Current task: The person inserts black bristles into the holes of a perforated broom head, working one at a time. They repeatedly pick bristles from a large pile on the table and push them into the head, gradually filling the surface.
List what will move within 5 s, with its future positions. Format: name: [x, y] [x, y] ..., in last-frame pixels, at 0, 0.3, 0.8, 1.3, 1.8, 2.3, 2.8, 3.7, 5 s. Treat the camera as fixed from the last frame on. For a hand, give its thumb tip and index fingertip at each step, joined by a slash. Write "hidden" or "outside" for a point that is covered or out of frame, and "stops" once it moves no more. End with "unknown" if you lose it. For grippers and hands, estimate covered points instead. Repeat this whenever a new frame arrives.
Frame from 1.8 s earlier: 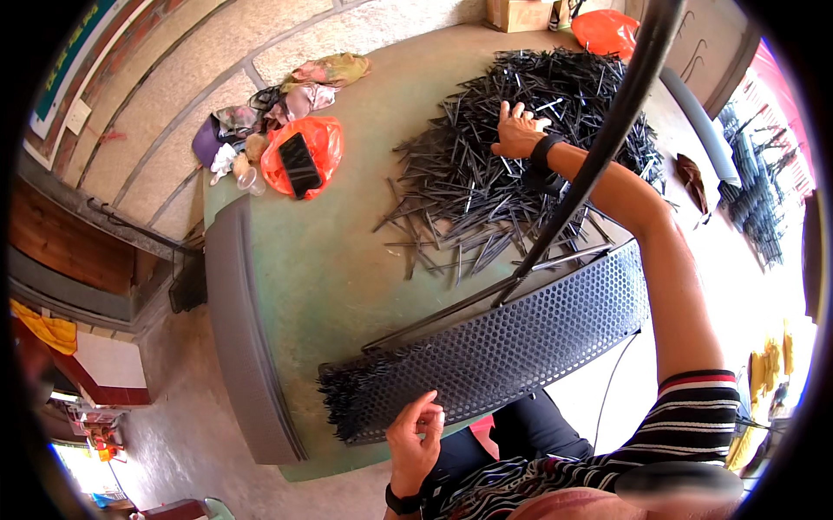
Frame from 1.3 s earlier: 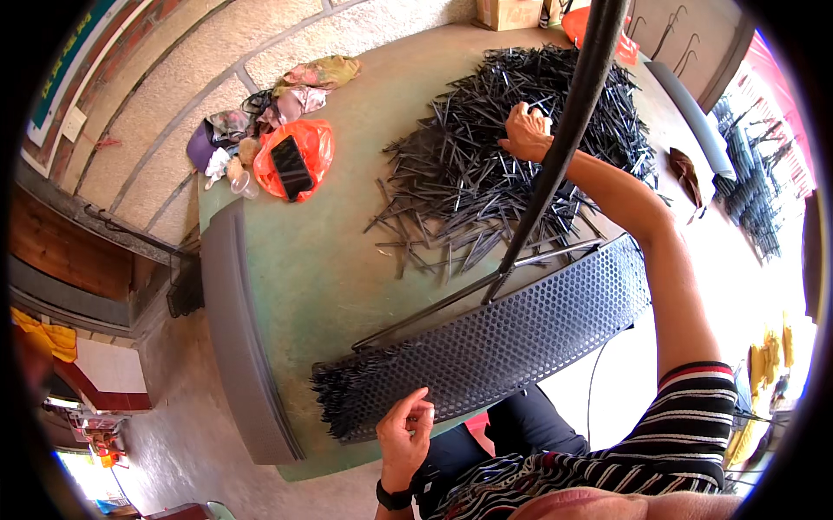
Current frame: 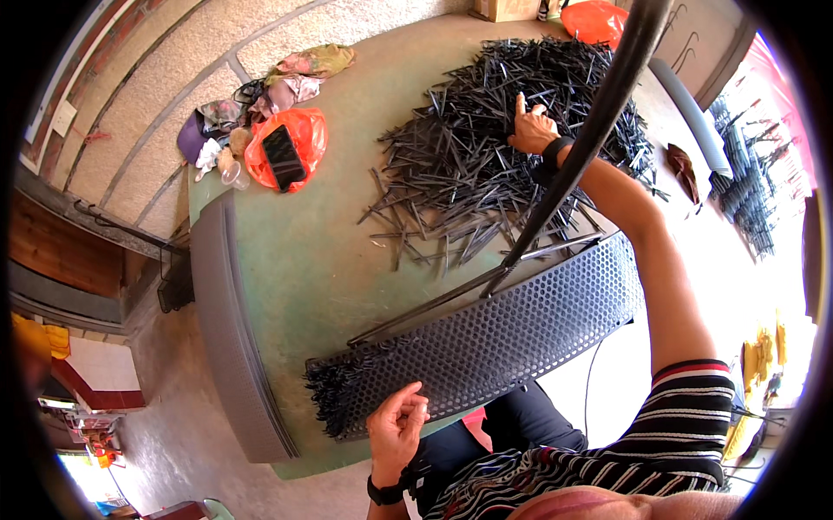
bundle of black bristles: hidden hidden hidden hidden [539, 119] [566, 125] [545, 125] [429, 126] [408, 120]
left hand: [423, 404]/[418, 385] [424, 405]/[419, 385] [423, 406]/[418, 386] [421, 406]/[418, 387] [423, 407]/[419, 387] [255, 471]/[226, 410] [464, 201]/[449, 192] [437, 101]/[438, 116] [413, 107]/[411, 112]
right hand: [512, 139]/[525, 93] [529, 130]/[528, 98] [533, 126]/[527, 96] [536, 115]/[531, 104] [541, 118]/[540, 117] [580, 125]/[576, 120] [537, 130]/[551, 121] [452, 161]/[452, 131] [467, 152]/[486, 154]

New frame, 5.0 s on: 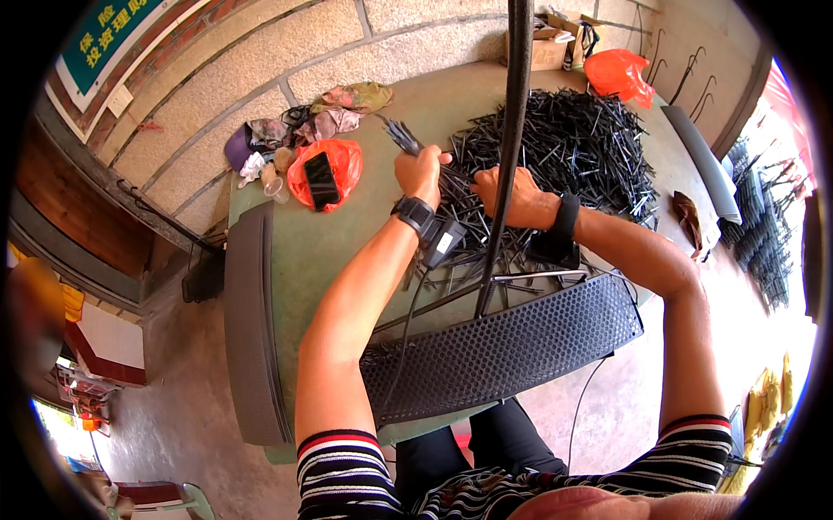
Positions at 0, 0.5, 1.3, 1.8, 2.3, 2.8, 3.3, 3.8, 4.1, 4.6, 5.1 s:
bundle of black bristles: [429, 162] [432, 176] [321, 233] [254, 421] [306, 419] [310, 422] [298, 424] [346, 458] [365, 453] [369, 447] [377, 439]
single black bristle: hidden hidden hidden hidden hidden hidden hidden [356, 443] [380, 440] [384, 426] [400, 394]
left hand: [435, 151]/[433, 155] [438, 155]/[441, 155] [324, 211]/[322, 209] [255, 407]/[246, 401] [323, 415]/[312, 408] [328, 416]/[293, 409] [306, 416]/[294, 406] [363, 457]/[365, 440] [381, 451]/[385, 436] [388, 443]/[387, 432] [389, 440]/[392, 428]
right hand: [475, 193]/[491, 196] [480, 159]/[491, 180] [672, 242]/[664, 242] [431, 492]/[415, 473] [294, 445]/[298, 390] [300, 438]/[297, 410] [312, 456]/[294, 424] [352, 436]/[359, 439] [373, 430]/[380, 432] [375, 423]/[381, 422] [391, 375]/[398, 368]

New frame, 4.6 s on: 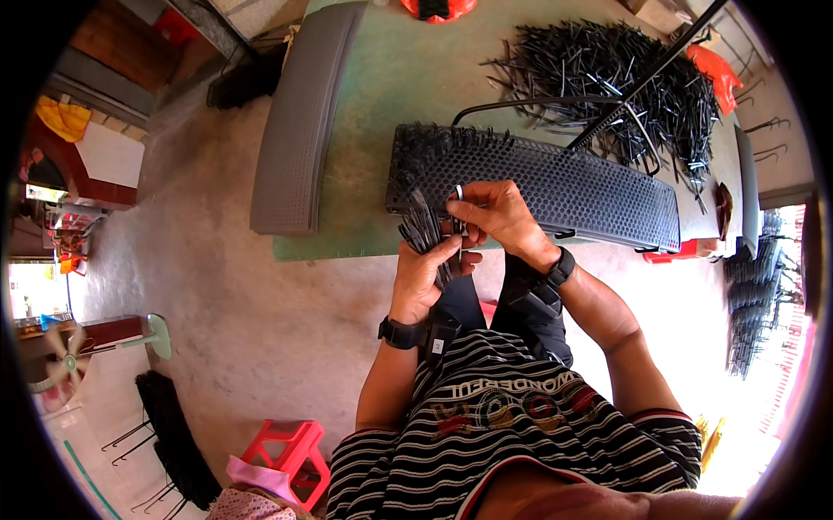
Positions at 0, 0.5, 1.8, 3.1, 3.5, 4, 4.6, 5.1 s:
bundle of black bristles: [429, 239] [432, 238] [427, 237] [432, 237] [419, 241] [418, 238] stops
single black bristle: [461, 214] [493, 181] hidden hidden hidden hidden hidden hidden
left hand: [458, 236]/[455, 228] [450, 240]/[453, 231] [457, 242]/[452, 240] [452, 236]/[453, 232] [441, 242]/[442, 232] [442, 239]/[438, 227] [437, 238]/[438, 236] [435, 237]/[432, 229]
right hand: [454, 207]/[456, 211] [494, 157]/[500, 154] [451, 157]/[459, 152] [460, 134]/[464, 127] [458, 147]/[459, 140] [483, 229]/[469, 212] [454, 137]/[460, 120] [443, 143]/[444, 137]

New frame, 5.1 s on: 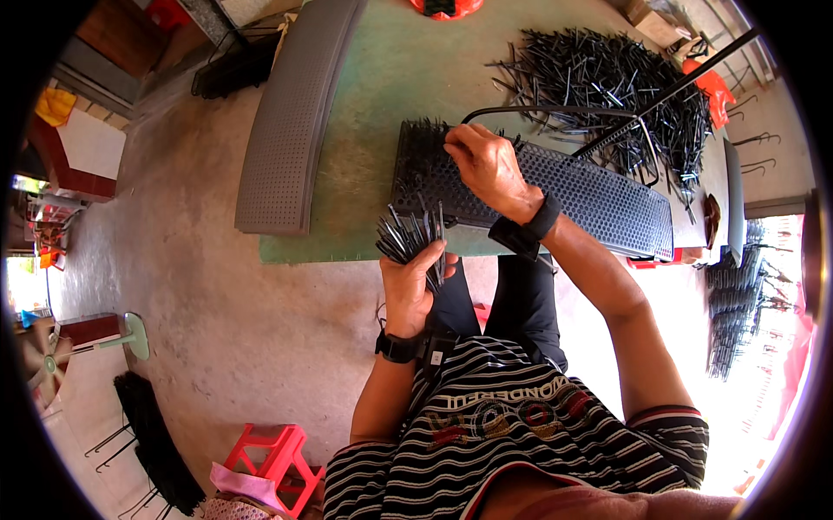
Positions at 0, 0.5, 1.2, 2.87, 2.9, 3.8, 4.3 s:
single black bristle: hidden [455, 183] [438, 154] hidden hidden hidden hidden
right hand: [455, 143]/[456, 138] [465, 142]/[466, 146] [445, 155]/[448, 146] [457, 151]/[464, 137] [456, 151]/[462, 138] [458, 152]/[469, 142] [428, 164]/[436, 158]

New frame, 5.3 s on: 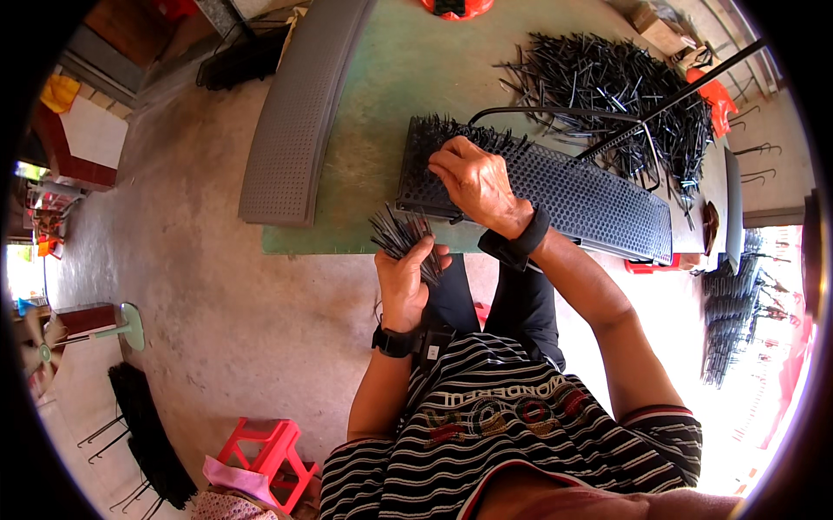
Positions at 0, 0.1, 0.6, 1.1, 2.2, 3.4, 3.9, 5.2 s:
bundle of black bristles: [409, 239] [410, 239] [411, 239] [412, 242] [411, 243] [414, 248] [458, 241] [439, 238]
left hand: [431, 237]/[427, 229] [431, 237]/[427, 229] [432, 240]/[430, 228] [430, 241]/[432, 228] [429, 244]/[433, 229] [435, 251]/[440, 238] [477, 247]/[483, 234] [456, 236]/[461, 229]
right hand: [436, 165]/[437, 159] [441, 170]/[448, 163] [455, 164]/[458, 151] [430, 189]/[438, 178] [432, 175]/[434, 171] [425, 186]/[424, 176] [501, 141]/[493, 148] [477, 138]/[475, 131]

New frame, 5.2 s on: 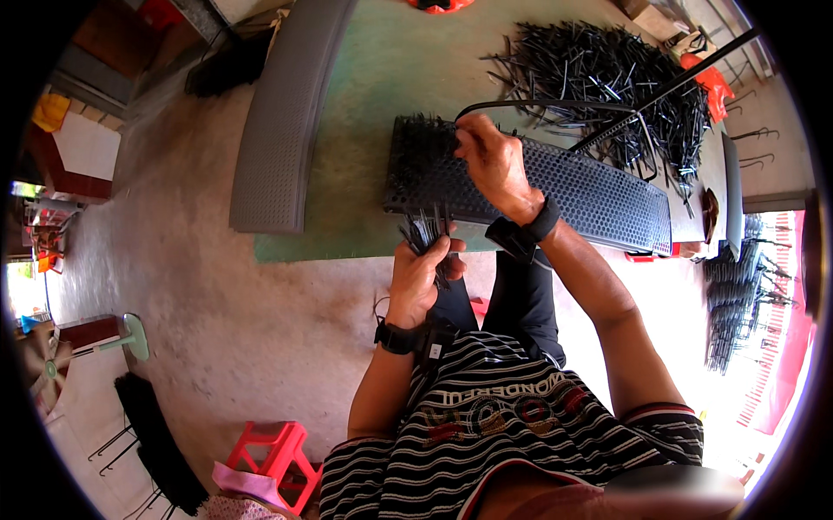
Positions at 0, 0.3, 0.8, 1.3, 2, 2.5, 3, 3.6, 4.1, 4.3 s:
bundle of black bristles: [429, 239] [429, 239] [457, 237] [452, 241] [448, 240] [462, 239] [466, 231] [469, 242] [456, 233] [451, 231]
left hand: [446, 236]/[452, 228] [447, 234]/[450, 226] [477, 243]/[484, 237] [467, 245]/[476, 237] [467, 241]/[470, 242] [479, 246]/[479, 244] [481, 244]/[482, 242] [493, 247]/[490, 241] [466, 231]/[475, 225] [468, 229]/[472, 225]
right hand: [464, 135]/[462, 128] [454, 171]/[457, 167] [450, 202]/[449, 197] [479, 126]/[479, 122] [434, 216]/[441, 203] [449, 212]/[451, 207] [462, 192]/[465, 194] [462, 230]/[483, 229] [479, 206]/[480, 221] [478, 206]/[471, 218]

